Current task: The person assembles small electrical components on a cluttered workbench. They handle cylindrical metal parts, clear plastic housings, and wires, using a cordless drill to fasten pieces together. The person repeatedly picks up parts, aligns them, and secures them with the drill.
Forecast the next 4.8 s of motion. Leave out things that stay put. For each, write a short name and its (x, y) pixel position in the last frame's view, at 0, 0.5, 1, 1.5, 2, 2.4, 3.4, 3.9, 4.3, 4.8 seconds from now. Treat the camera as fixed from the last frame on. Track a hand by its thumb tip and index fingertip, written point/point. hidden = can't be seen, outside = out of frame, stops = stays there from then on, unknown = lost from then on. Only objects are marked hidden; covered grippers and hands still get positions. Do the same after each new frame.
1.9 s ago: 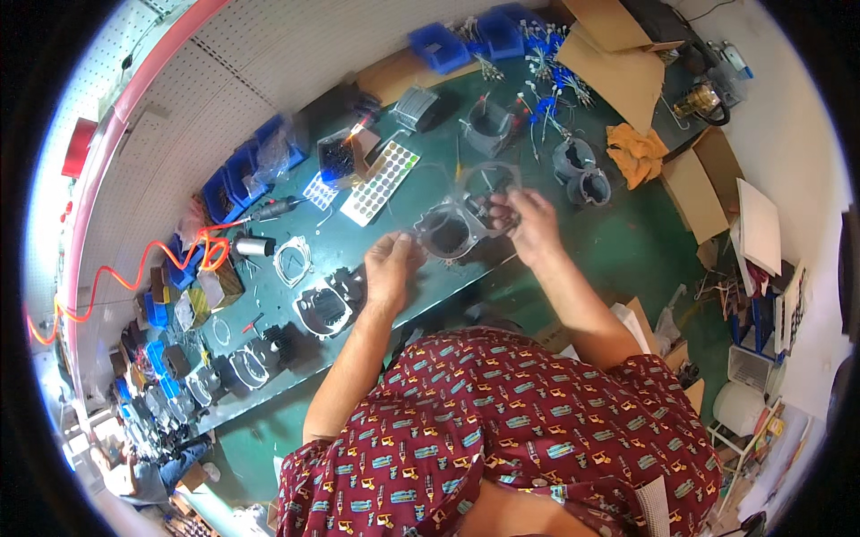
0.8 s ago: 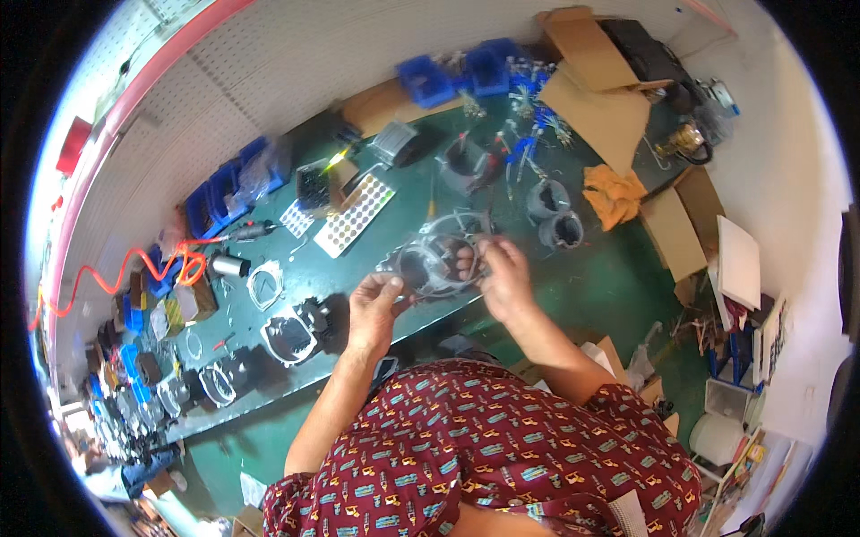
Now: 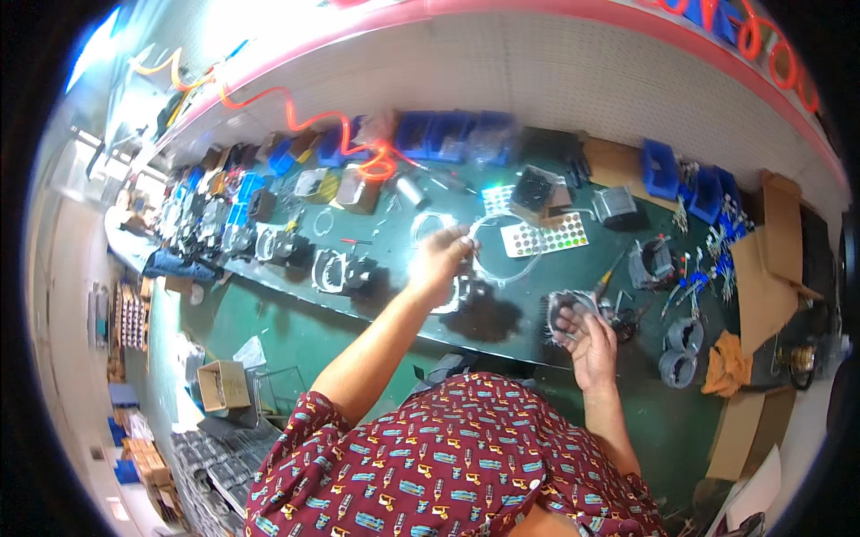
bunch of thin translucent gaskets: (505, 247) (449, 229) stops
round translucent ring: (324, 222) (324, 222) (330, 228) (319, 207) (512, 296) (563, 322) (576, 319) (569, 316) (567, 316) (575, 319)
left hand: (468, 239)/(473, 233) (402, 218)/(396, 207) (331, 240)/(334, 239) (318, 204)/(319, 207) (502, 268)/(504, 279) (529, 308)/(542, 291) (555, 317)/(560, 296) (556, 312)/(557, 265) (552, 306)/(556, 273) (557, 313)/(559, 277)
right hand: (590, 315)/(577, 307) (546, 305)/(542, 301) (480, 330)/(484, 326) (474, 314)/(476, 310) (534, 309)/(536, 302) (580, 336)/(578, 330) (599, 339)/(603, 328) (585, 317)/(608, 292) (587, 319)/(605, 294) (602, 310)/(625, 295)

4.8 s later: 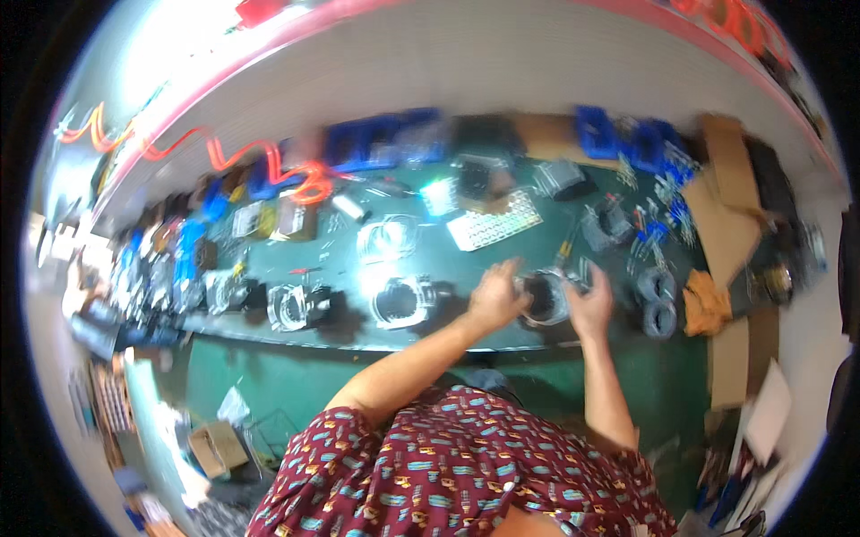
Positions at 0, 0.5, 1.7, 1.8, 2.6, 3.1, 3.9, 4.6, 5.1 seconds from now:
tied bundle of gray gaskets: (658, 318) (658, 318) (658, 318) (658, 318) (658, 318) (658, 318) (658, 318) (643, 318) (664, 338)
left hand: (525, 296)/(518, 260) (367, 337)/(369, 321) (248, 347)/(252, 341) (244, 349)/(249, 344) (270, 353)/(276, 350) (364, 419)/(374, 414) (550, 403)/(570, 371) (572, 300)/(567, 281) (586, 321)/(572, 314)
right hand: (569, 283)/(589, 263) (473, 304)/(475, 301) (267, 303)/(269, 300) (262, 306)/(265, 303) (286, 397)/(296, 392) (405, 478)/(412, 474) (535, 454)/(546, 449) (639, 321)/(645, 330) (653, 346)/(650, 337)

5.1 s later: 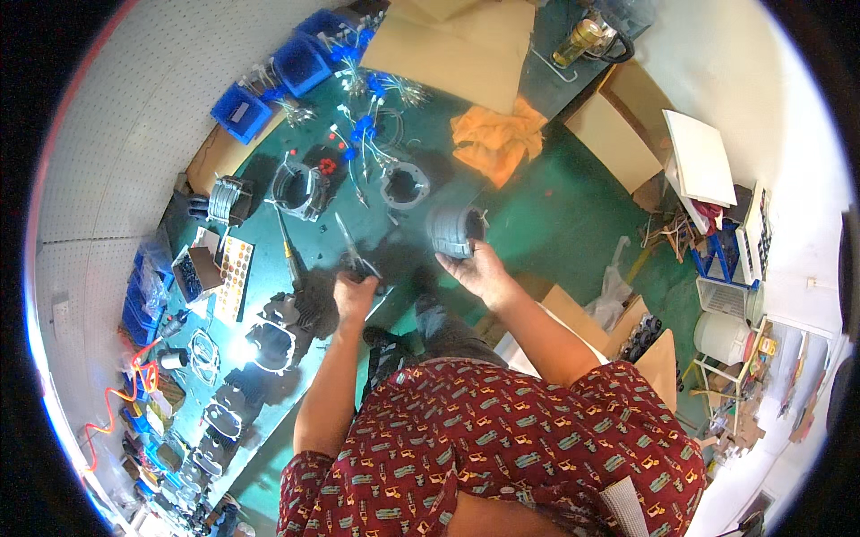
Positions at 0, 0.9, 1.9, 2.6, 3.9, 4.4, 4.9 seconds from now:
dark-handled scissors: (356, 256) (357, 370) (307, 441) (328, 396) hidden hidden hidden
tied bundle of gray gaskets: (456, 230) (381, 292) (359, 359) (387, 353) (179, 227) (185, 198) hidden
clear plastic bag: (155, 268) (155, 268) (155, 268) (155, 268) (155, 268) (155, 268) (157, 288)
left hand: (373, 276)/(358, 280) (374, 358)/(359, 332) (316, 411)/(302, 378) (364, 379)/(355, 369) (224, 437)/(219, 424) (224, 450)/(223, 444) (201, 326)/(185, 311)
right hand: (461, 237)/(451, 230) (396, 281)/(367, 278) (401, 333)/(371, 308) (419, 328)/(391, 301) (185, 224)/(188, 210) (185, 194)/(189, 184) (166, 256)/(162, 244)

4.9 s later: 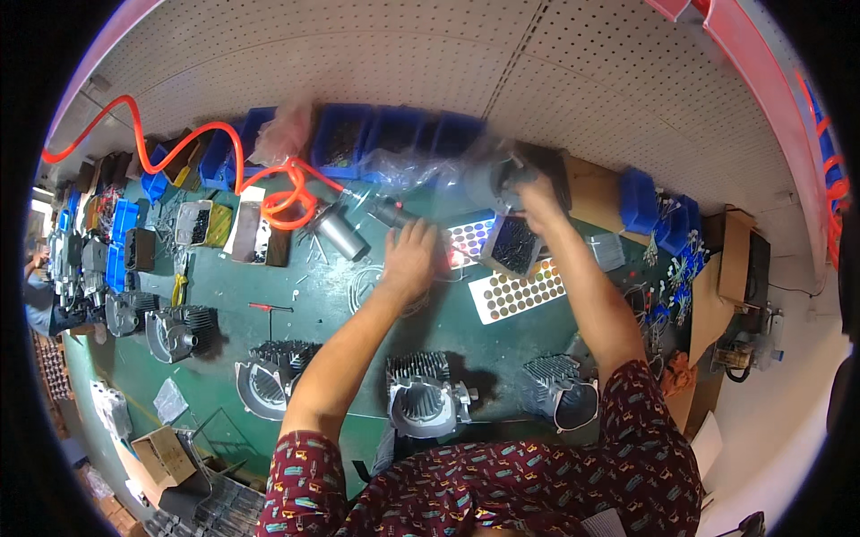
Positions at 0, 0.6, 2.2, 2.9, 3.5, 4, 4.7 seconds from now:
clear plastic bag: (443, 170) (430, 179) (282, 399) hidden hidden hidden hidden
stack of round gray gaskets: (500, 180) (504, 189) (488, 201) (453, 220) (467, 211) (481, 223) (448, 261)
left hand: (427, 259)/(432, 226) (455, 218)/(433, 172) (301, 420)/(297, 414) (150, 427)/(141, 418) (401, 299)/(397, 287) (443, 257)/(446, 233) (441, 272)/(440, 260)
right hand: (508, 183)/(510, 165) (518, 202)/(512, 195) (497, 192)/(499, 190) (464, 218)/(469, 202) (456, 227)/(459, 219) (483, 209)/(476, 206) (456, 242)/(451, 237)

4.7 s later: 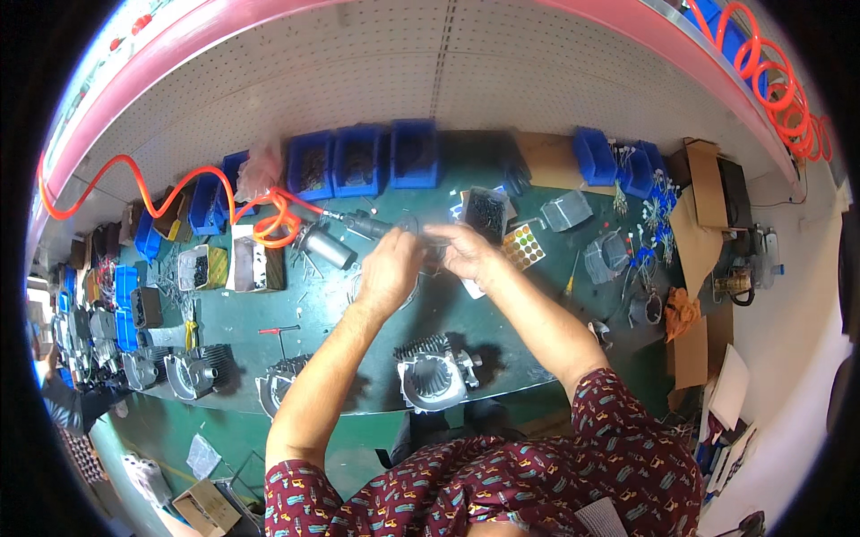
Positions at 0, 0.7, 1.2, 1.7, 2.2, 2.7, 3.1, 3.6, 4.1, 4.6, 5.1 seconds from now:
stack of round gray gaskets: (423, 246) (418, 257) (423, 262) (443, 269) (427, 261) (419, 268) (433, 276) (415, 262) (424, 237) (421, 234) (419, 232)
left hand: (419, 256)/(415, 245) (404, 253)/(404, 248) (414, 268)/(414, 260) (427, 273)/(424, 263) (417, 276)/(419, 259) (409, 290)/(413, 271) (439, 294)/(430, 285) (400, 256)/(395, 259) (405, 245)/(408, 252) (400, 245)/(403, 251) (397, 248)/(400, 254)
right hand: (427, 227)/(421, 225) (423, 240)/(415, 240) (421, 243)/(418, 243) (433, 246)/(429, 248) (424, 238)/(424, 231) (410, 252)/(406, 254) (436, 248)/(430, 249) (414, 262)/(410, 254) (409, 259)/(410, 242) stops

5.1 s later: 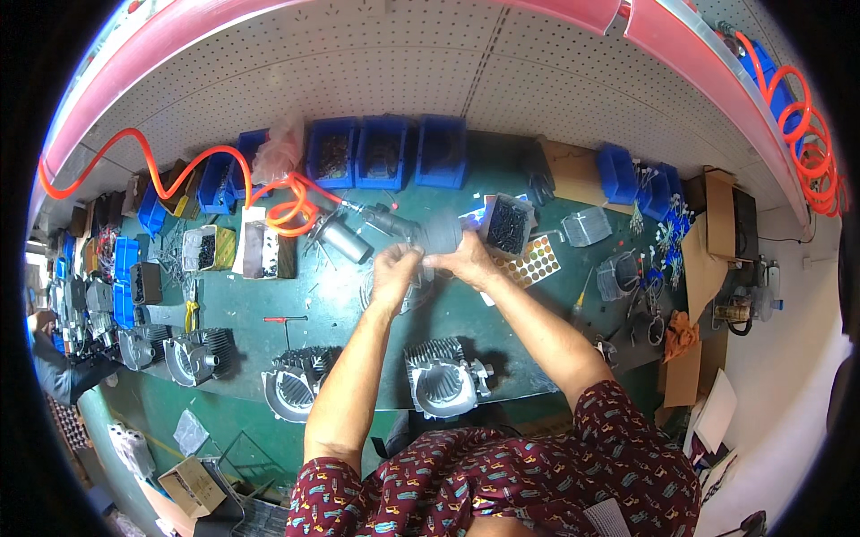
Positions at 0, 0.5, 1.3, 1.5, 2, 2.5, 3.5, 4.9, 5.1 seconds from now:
stack of round gray gaskets: (439, 234) (442, 234) (447, 214) stops
small bunch of round gray gaskets: hidden hidden (400, 267) (426, 266) (509, 293) (485, 403) (500, 396) (480, 406) (448, 418)
left hand: (417, 248)/(419, 255) (400, 249)/(403, 255) (373, 272)/(384, 266) (397, 276)/(408, 270) (377, 300)/(371, 273) (449, 414)/(459, 409) (399, 378)/(396, 361) (445, 411)/(446, 401) (408, 426)/(407, 409)
right hand: (426, 260)/(429, 242) (429, 259)/(435, 242) (433, 223)/(431, 222) (442, 251)/(436, 247) (536, 288)/(526, 278) (509, 385)/(497, 380) (510, 392)/(508, 390) (507, 401)/(491, 394) (475, 407)/(459, 402)

